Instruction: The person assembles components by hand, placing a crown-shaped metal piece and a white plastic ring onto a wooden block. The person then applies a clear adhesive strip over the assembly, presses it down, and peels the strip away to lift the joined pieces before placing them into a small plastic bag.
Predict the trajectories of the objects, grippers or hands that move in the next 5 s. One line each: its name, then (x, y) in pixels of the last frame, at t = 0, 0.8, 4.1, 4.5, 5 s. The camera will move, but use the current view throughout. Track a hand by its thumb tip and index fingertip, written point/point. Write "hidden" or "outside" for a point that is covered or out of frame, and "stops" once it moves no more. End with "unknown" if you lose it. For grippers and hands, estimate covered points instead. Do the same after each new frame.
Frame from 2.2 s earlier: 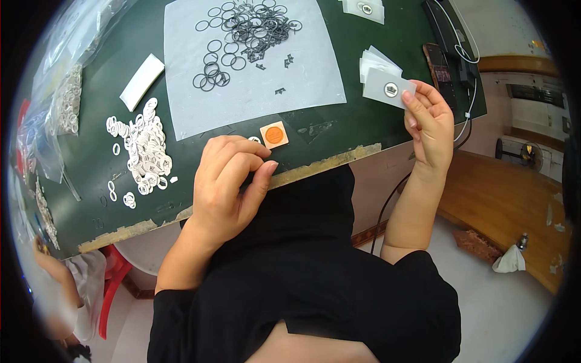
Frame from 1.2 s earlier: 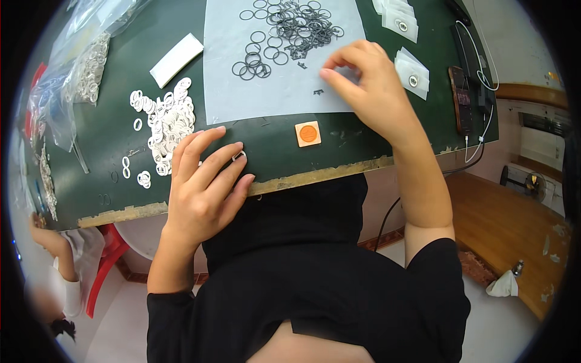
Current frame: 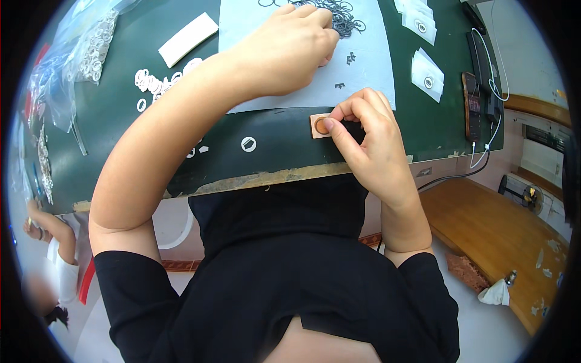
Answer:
left hand: (316, 59)/(317, 54) (313, 131)/(321, 115) (316, 167)/(311, 168) (292, 151)/(309, 135) (297, 154)/(319, 133)
right hand: (331, 120)/(339, 120) (343, 131)/(345, 126) (331, 170)/(334, 165) (333, 131)/(339, 134) (329, 130)/(337, 132)

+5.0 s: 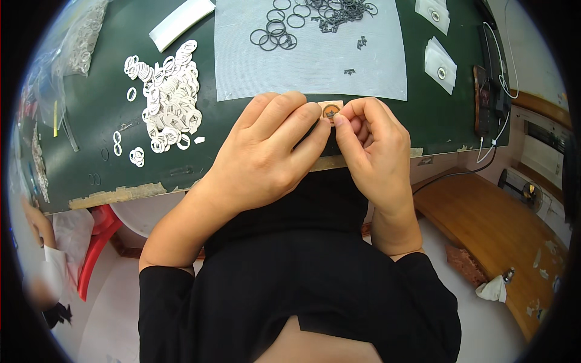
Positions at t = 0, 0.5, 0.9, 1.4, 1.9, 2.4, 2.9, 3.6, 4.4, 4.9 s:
white plastic ring insert: hidden hidden (251, 132) hidden hidden hidden hidden hidden (258, 142) (303, 172)
left hand: (302, 143)/(327, 121) (297, 139)/(319, 115) (243, 143)/(238, 121) (299, 145)/(317, 128) (301, 144)/(318, 128) (300, 146)/(322, 125) (306, 148)/(328, 127) (304, 148)/(325, 129) (248, 146)/(247, 134) (292, 178)/(287, 175)
right hand: (338, 118)/(346, 121) (356, 115)/(364, 110) (358, 118)/(364, 122) (340, 114)/(350, 108) (337, 111)/(348, 104) (338, 110)/(351, 94) (342, 113)/(354, 103) (340, 112)/(353, 103) (343, 138)/(355, 129) (323, 171)/(332, 166)

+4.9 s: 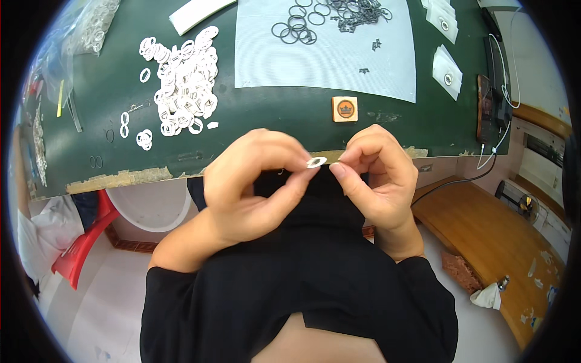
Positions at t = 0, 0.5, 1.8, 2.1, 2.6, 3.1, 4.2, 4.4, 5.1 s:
white plastic ring insert: (316, 162) (349, 159) (344, 110) (344, 113) (344, 110) stops
left hand: (304, 169)/(301, 164) (340, 164)/(328, 160) (312, 135)/(332, 115) (316, 137)/(332, 115) (312, 137)/(340, 109) (313, 137)/(341, 110) (204, 49)/(196, 34) (213, 36)/(202, 25) (207, 23)/outside
right hand: (334, 165)/(344, 159) (356, 163)/(360, 158) (354, 111)/(358, 117) (353, 114)/(357, 120) (351, 111)/(358, 115) (356, 108)/(368, 89) (361, 110)/(363, 102) (363, 109)/(364, 104) (368, 109)/(369, 104)

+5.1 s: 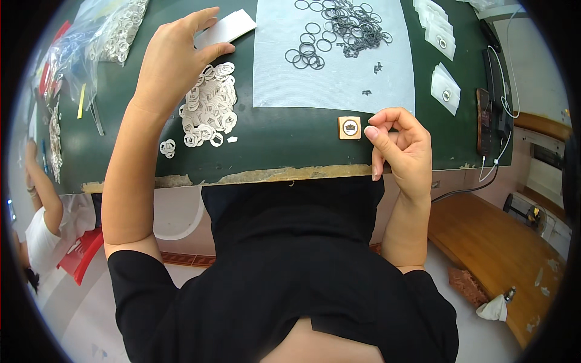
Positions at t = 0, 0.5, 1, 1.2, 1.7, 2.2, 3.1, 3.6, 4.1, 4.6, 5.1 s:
crown-shaped metal piece: (350, 128) (350, 128) (350, 128) (350, 128) (350, 128) (350, 128) (350, 128) (347, 129) (347, 129) (348, 128) (357, 138)
clear adhesive strip with backing: (216, 33) (324, 144) (337, 172) (337, 171) (381, 159) (380, 192) (354, 178) (349, 129) stops
left hand: (226, 46)/(214, 12) (327, 142)/(321, 124) (340, 138)/(322, 151) (339, 136)/(323, 150) (317, 128)/(325, 106) (350, 178)/(359, 145) (347, 180)/(322, 174) (332, 129)/(319, 137) (329, 127)/(316, 133) (333, 125)/(318, 131) (331, 124)/(319, 128)
right hand: (370, 127)/(370, 122) (343, 130)/(346, 98) (342, 154)/(345, 126) (340, 154)/(346, 128) (389, 144)/(394, 138) (361, 170)/(362, 163) (398, 177)/(393, 184) (361, 126)/(371, 132) (359, 126)/(369, 133) (348, 129)/(373, 132) (347, 125)/(373, 128)

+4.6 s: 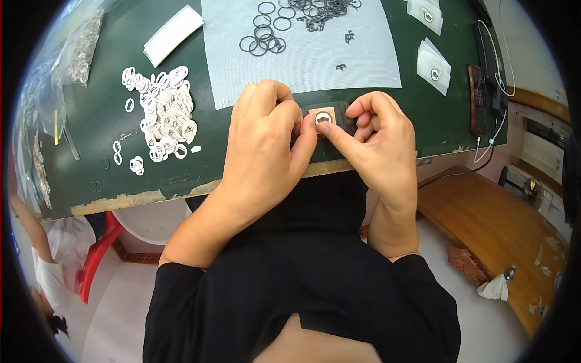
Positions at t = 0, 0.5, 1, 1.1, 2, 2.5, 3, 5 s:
white plastic ring insert: (323, 119) (321, 119) (343, 154) (348, 156) (436, 91) stops
thin black ring: (323, 119) (321, 119) (343, 154) (348, 156) (436, 91) stops
crown-shaped metal piece: (323, 120) (332, 134) (343, 154) (348, 156) (436, 91) stops
clear adhesive strip with backing: (325, 120) (323, 119) (336, 151) (341, 154) (434, 92) stops
thin black ring: hidden hidden hidden hidden hidden (267, 59) (274, 73) (329, 105)
left hand: (307, 117)/(289, 127) (304, 117)/(290, 124) (319, 156)/(315, 161) (323, 159)/(319, 161) (263, 128)/(278, 96) (273, 144)/(280, 111) (266, 127)/(260, 96) (283, 101)/(278, 83)
right hand: (324, 120)/(353, 121) (323, 116)/(354, 115) (365, 139)/(369, 106) (362, 147)/(361, 104) (326, 72)/(329, 64) (302, 70)/(293, 60) (282, 59)/(290, 57) (340, 101)/(347, 104)

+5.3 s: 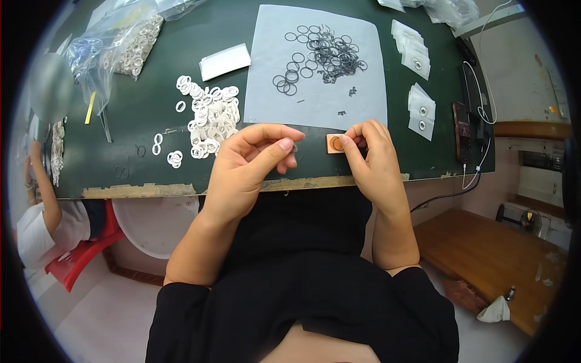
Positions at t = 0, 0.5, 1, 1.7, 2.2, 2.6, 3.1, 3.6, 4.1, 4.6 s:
crown-shaped metal piece: (294, 148) (313, 152) (333, 156) (335, 145) stops
tiny dark metal bar: (300, 101) (300, 101) (300, 101) (300, 101) (300, 101) (300, 101) (319, 125) (339, 153) (336, 149) (334, 147)
left hand: (287, 142)/(299, 135) (306, 147)/(317, 143) (324, 156)/(333, 144) (314, 171)/(330, 147) (315, 172)/(332, 149) (307, 150)/(316, 128) (300, 108)/(296, 104) (334, 155)/(327, 156) (322, 153)/(321, 142) (312, 167)/(331, 149)
right hand: (343, 138)/(350, 142) (339, 138)/(346, 139) (337, 160)/(341, 161) (342, 147)/(346, 150) (339, 146)/(347, 148) (339, 142)/(349, 139) (346, 142)/(352, 144) (343, 157)/(343, 153) (347, 148)/(348, 153) (338, 148)/(344, 152)

